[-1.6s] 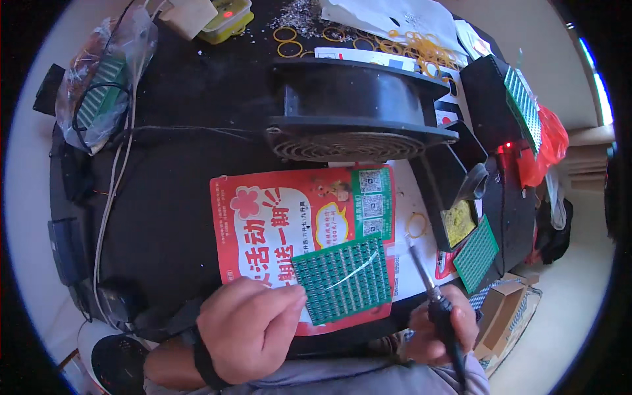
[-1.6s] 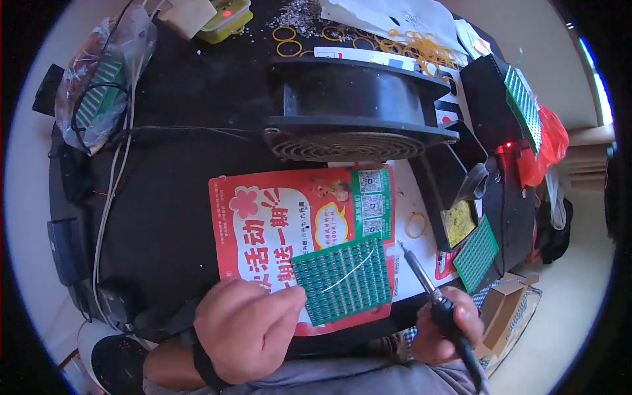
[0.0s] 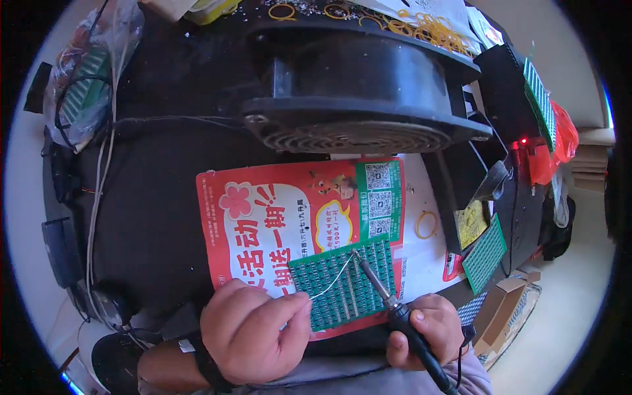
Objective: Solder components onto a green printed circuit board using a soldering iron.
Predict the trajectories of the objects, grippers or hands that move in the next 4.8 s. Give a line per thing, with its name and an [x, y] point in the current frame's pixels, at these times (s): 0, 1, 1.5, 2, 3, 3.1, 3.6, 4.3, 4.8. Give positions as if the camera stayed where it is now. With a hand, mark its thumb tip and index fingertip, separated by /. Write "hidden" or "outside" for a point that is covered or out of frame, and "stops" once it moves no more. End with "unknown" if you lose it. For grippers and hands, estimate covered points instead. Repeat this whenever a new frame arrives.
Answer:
right hand: [389, 331]/[414, 314] [387, 332]/[411, 323] [389, 332]/[411, 323] [390, 337]/[410, 323] [386, 338]/[410, 326] stops

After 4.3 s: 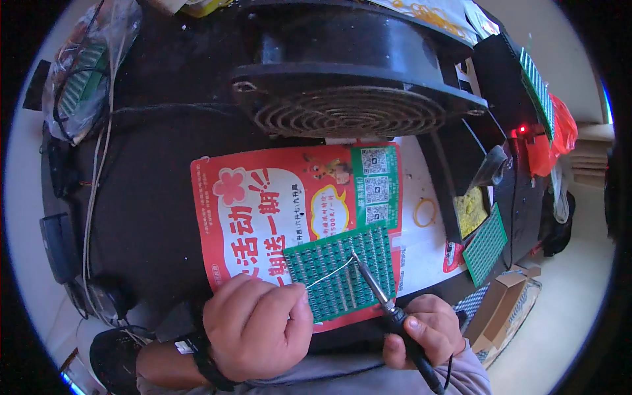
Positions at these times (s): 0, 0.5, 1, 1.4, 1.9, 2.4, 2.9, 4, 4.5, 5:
black-handled soldering iron: [393, 315] [394, 313] [394, 317] [396, 321] [395, 317] [393, 317] [396, 319] [409, 310] [437, 305] [500, 205]
thin silver solder wire: [331, 274] [335, 276] [337, 277] [341, 278] [335, 277] [335, 280] [337, 281] [339, 283] [339, 321] [338, 308]
green printed circuit board: [342, 273] [342, 273] [342, 273] [342, 273] [342, 273] [342, 273] [342, 273] [342, 273] [342, 273] [337, 250]
left hand: [295, 295]/[298, 293] [304, 296]/[304, 293] [309, 298]/[309, 294] [313, 296]/[318, 296] [292, 303]/[292, 292] [303, 304]/[306, 303] [306, 301]/[308, 302] [307, 302]/[310, 301] [322, 320]/[316, 313] [337, 313]/[330, 286]
right hand: [388, 331]/[411, 320] [387, 332]/[410, 321] [389, 334]/[412, 325] [390, 335]/[413, 326] [388, 334]/[411, 324] [385, 335]/[410, 324] [387, 340]/[413, 320] [418, 329]/[434, 303] [465, 319]/[461, 293] [497, 262]/[524, 236]

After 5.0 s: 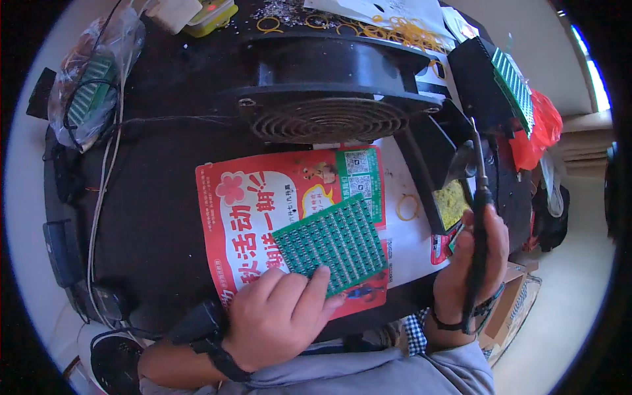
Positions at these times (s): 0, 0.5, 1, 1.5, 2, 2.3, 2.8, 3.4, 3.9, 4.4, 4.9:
black-handled soldering iron: [482, 197] [409, 303] [399, 303] [393, 301] [393, 304] [392, 305] [393, 310] stops
thin silver solder wire: [333, 301] [331, 287] [329, 273] [330, 269] [334, 273] [334, 272] [339, 275] [340, 274] [335, 276] [338, 276] [342, 279]
left hand: [333, 308]/[325, 281] [294, 305]/[313, 277] [293, 300]/[302, 289] [295, 295]/[302, 288] [301, 297]/[308, 290] [304, 295]/[309, 288] [309, 300]/[315, 291] [307, 300]/[318, 286] [304, 297]/[308, 292] [308, 297]/[313, 292] [304, 306]/[315, 293]
right hand: [483, 252]/[509, 225] [408, 336]/[437, 302] [388, 327]/[421, 298] [386, 322]/[409, 301] [387, 323]/[409, 308] [387, 324]/[409, 309] [386, 330]/[408, 317] [387, 330]/[409, 317] stops

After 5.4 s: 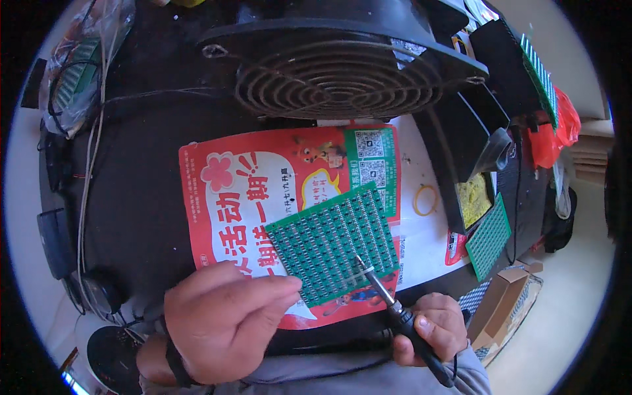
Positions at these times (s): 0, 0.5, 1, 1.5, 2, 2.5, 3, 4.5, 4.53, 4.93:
black-handled soldering iron: [400, 314] [397, 316] [398, 317] [399, 322] [399, 323] [403, 325] stops
thin silver solder wire: [331, 284] [336, 281] [343, 283] [345, 284] [347, 285] [344, 288] stops
left hand: [286, 300]/[279, 293] [300, 304]/[307, 300] [302, 304]/[311, 302] [305, 306]/[315, 300] [307, 310]/[323, 299] [314, 305]/[315, 306] [315, 308]/[317, 306] [315, 309]/[323, 300] stops
right hand: [390, 333]/[418, 321] [390, 336]/[416, 319] [390, 337]/[415, 324] [389, 341]/[411, 330] [391, 342]/[413, 332] [392, 343]/[414, 332] [394, 343]/[420, 334] [397, 342]/[423, 332] stops

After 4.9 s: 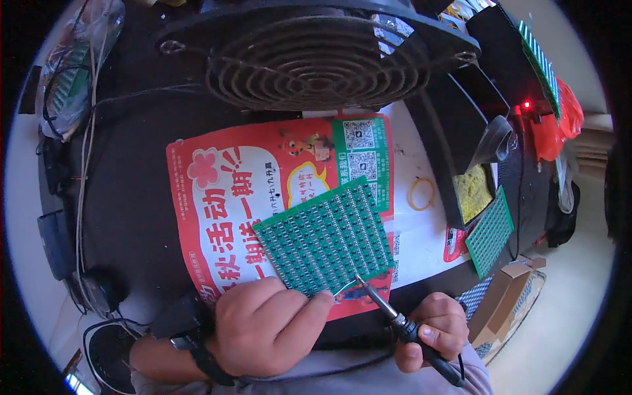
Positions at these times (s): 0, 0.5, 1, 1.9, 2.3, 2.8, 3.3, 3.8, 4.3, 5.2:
black-handled soldering iron: [405, 327] [408, 328] [413, 329] [424, 317] [430, 317] [437, 316] [543, 259] [449, 308] [438, 307] [437, 300]
thin silver solder wire: [345, 287] [346, 287] [343, 294] [341, 295] [340, 296] [341, 296] [347, 290] [344, 304] hidden hidden
left hand: [309, 307]/[321, 299] [310, 311]/[322, 301] [310, 309]/[315, 307] [314, 311]/[319, 308] [315, 311]/[320, 307] [317, 310]/[319, 308] [308, 311]/[313, 305] [315, 314]/[321, 314] stops
right hand: [399, 342]/[425, 332] [402, 343]/[427, 333] [418, 346]/[436, 328] [442, 332]/[450, 314] [452, 330]/[456, 314] [459, 330]/[461, 311] [515, 283]/[541, 264] [475, 324]/[476, 295] [458, 318]/[460, 294] [460, 312]/[461, 287]

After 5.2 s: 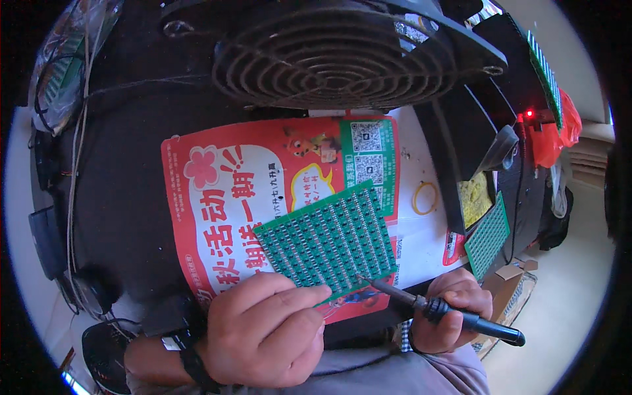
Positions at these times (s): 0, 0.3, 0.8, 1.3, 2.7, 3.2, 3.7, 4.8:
black-handled soldering iron: [431, 307] [454, 315] [457, 311] [425, 312] [376, 297] [374, 300] [373, 298] [377, 304]
thin silver solder wire: hidden [335, 302] [321, 293] [303, 283] [286, 260] [275, 273] [293, 264] [301, 265]
left hand: [310, 319]/[312, 318] [298, 313]/[302, 312] [118, 284]/[104, 273] [252, 290]/[251, 290] [235, 284]/[232, 280] [256, 290]/[240, 287] [262, 291]/[252, 292] [273, 293]/[265, 292]
right hand: [454, 319]/[455, 293] [473, 340]/[472, 305] [469, 345]/[481, 301] [422, 344]/[457, 315] [370, 325]/[400, 301] [371, 321]/[398, 309] [368, 319]/[394, 309] [370, 326]/[395, 316]

